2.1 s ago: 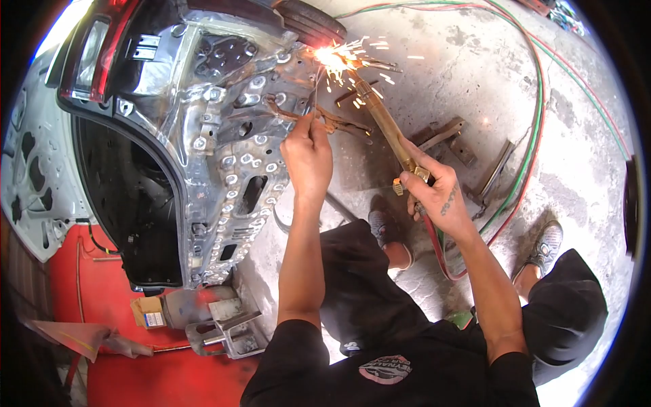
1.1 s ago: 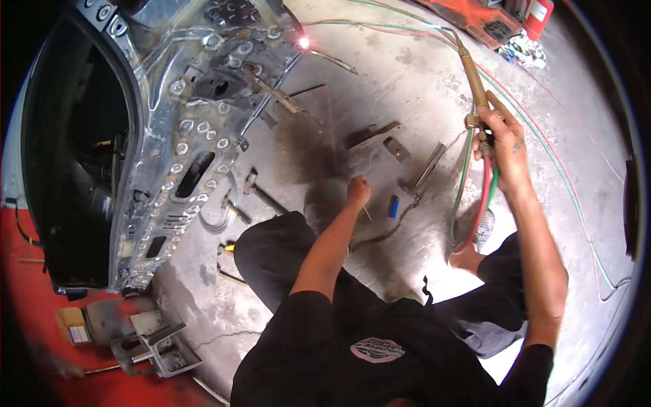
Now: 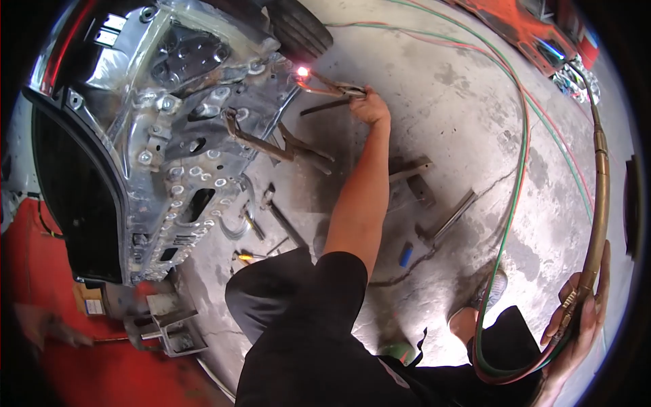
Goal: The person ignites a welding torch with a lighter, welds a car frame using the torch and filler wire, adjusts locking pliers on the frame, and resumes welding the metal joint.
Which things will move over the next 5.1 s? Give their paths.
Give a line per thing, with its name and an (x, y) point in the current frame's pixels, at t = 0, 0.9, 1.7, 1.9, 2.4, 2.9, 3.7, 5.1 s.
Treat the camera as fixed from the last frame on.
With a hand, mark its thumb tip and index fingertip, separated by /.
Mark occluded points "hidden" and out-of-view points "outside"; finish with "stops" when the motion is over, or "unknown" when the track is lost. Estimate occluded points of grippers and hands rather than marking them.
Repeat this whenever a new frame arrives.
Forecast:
brass welding torch with hoses: (601, 203) (607, 201) (607, 196) (609, 199) (598, 217) (557, 231) (522, 229) (494, 202)
C-clamp locking pliers: (334, 89) (335, 87) (335, 88) (335, 98) (360, 140) (331, 227) (276, 194) (266, 163)
left hand: (366, 84)/(365, 90) (366, 86)/(366, 97) (363, 88)/(360, 94) (361, 94)/(355, 96) (390, 158)/(387, 155) (357, 240)/(357, 239) (303, 209)/(299, 201) (279, 171)/(270, 159)
right hand: (595, 285)/(600, 246) (595, 295)/(604, 249) (594, 306)/(604, 254) (590, 309)/(602, 254) (580, 313)/(597, 249) (550, 308)/(566, 243) (524, 308)/(541, 243) (503, 278)/(524, 222)

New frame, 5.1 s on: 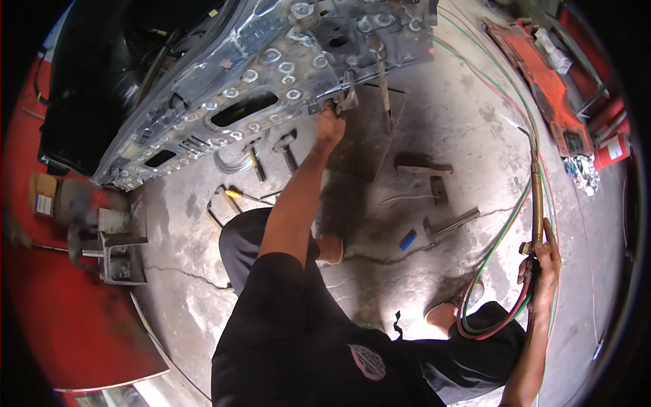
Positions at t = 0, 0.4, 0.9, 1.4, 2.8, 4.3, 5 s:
brass welding torch with hoses: (537, 198) (525, 198) (502, 216) (503, 218) (479, 201) (489, 203) (507, 207)
right hand: (542, 240)/(545, 220) (526, 249)/(534, 223) (497, 280)/(514, 243) (500, 278)/(514, 246) (483, 267)/(496, 234) (490, 268)/(503, 233) (500, 263)/(517, 236)

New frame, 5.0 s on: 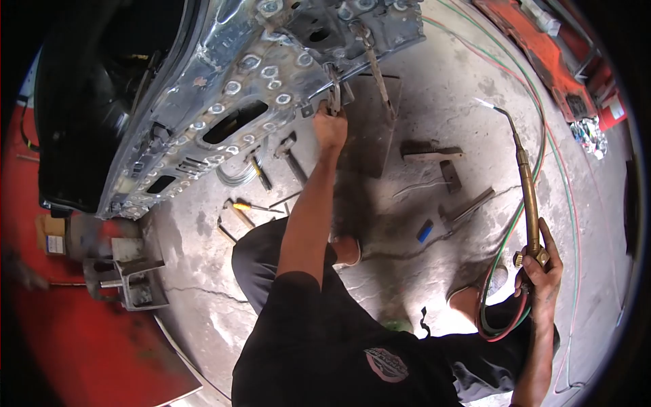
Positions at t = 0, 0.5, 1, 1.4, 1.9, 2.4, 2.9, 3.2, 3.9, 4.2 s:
brass welding torch with hoses: (528, 193) (523, 189) (518, 188) (517, 185) (518, 186) (512, 183) (506, 179) (503, 178) (504, 174) (498, 171)
right hand: (526, 256)/(540, 222) (525, 257)/(539, 222) (521, 251)/(535, 218) (520, 252)/(534, 216) (521, 252)/(535, 217) (517, 249)/(530, 215) (513, 244)/(527, 212) (510, 242)/(524, 209) (529, 194)/(519, 188) (521, 192)/(508, 190)

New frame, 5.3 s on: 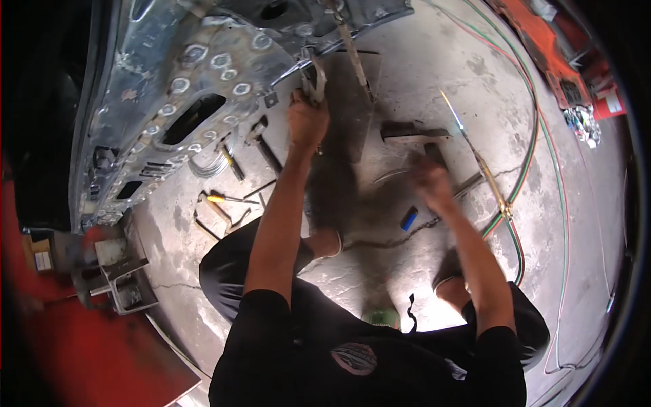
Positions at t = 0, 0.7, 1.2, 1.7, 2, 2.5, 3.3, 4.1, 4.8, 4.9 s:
C-clamp locking pliers: (312, 86) (306, 91) (306, 95) (309, 94) (310, 91) (305, 89) (301, 89) (308, 89) (308, 99) (308, 99)
left hand: (322, 91)/(308, 93) (300, 111)/(301, 105) (310, 127)/(319, 119) (309, 121)/(317, 116) (305, 118)/(316, 110) (301, 118)/(311, 109) (300, 114)/(310, 99) (305, 117)/(314, 108) (314, 133)/(320, 131) (329, 146)/(334, 150)
right hand: (411, 178)/(415, 154) (307, 120)/(314, 106) (306, 117)/(313, 108) (306, 120)/(315, 111) (306, 119)/(315, 109) (296, 115)/(308, 110) (297, 112)/(307, 101) (296, 105)/(301, 108) (333, 140)/(342, 122) (434, 170)/(444, 156)

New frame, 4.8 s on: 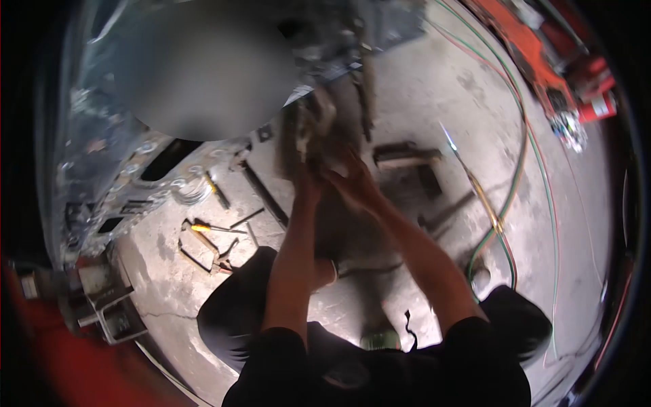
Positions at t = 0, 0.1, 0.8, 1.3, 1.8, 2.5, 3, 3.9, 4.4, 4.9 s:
brass welding torch with hoses: (478, 191) (478, 191) (479, 198) (553, 178) (560, 317) (456, 372) (372, 299) (362, 231) (364, 225) (364, 222)
thin filler wire: hidden (396, 197) (376, 225) (361, 244) (401, 274) (307, 298) (277, 248) (266, 185) stops
left hand: (304, 159)/(310, 156) (320, 172)/(325, 176) (378, 203)/(377, 199) (373, 214)/(371, 212) (444, 263)/(440, 264) (316, 302)/(319, 287) (285, 270)/(288, 268) (262, 217)/(264, 209) stops
right hand: (330, 172)/(338, 151) (431, 195)/(440, 179) (491, 239)/(495, 237) (547, 220)/(546, 228) (530, 345)/(523, 334) (438, 391)/(468, 355) (398, 332)/(406, 304) (404, 290)/(398, 261) (409, 285)/(399, 260) (409, 282)/(398, 258)

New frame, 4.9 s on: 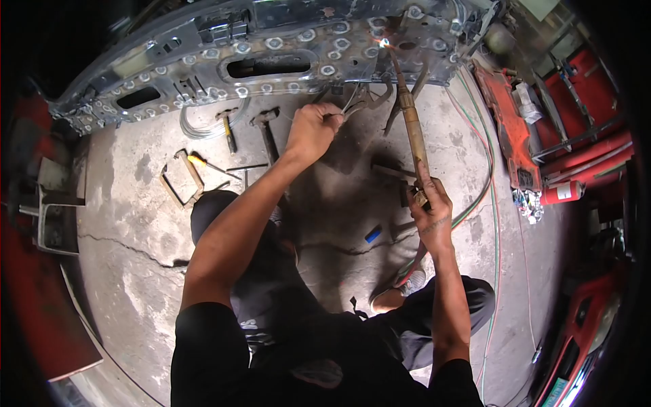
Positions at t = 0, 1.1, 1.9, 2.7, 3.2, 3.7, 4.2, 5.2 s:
right hand: (413, 198)/(420, 162) (414, 204)/(420, 163) (415, 203)/(420, 163) (415, 202)/(420, 163) (414, 202)/(420, 163) (420, 200)/(418, 168) (416, 194)/(415, 185) (413, 201)/(420, 165)

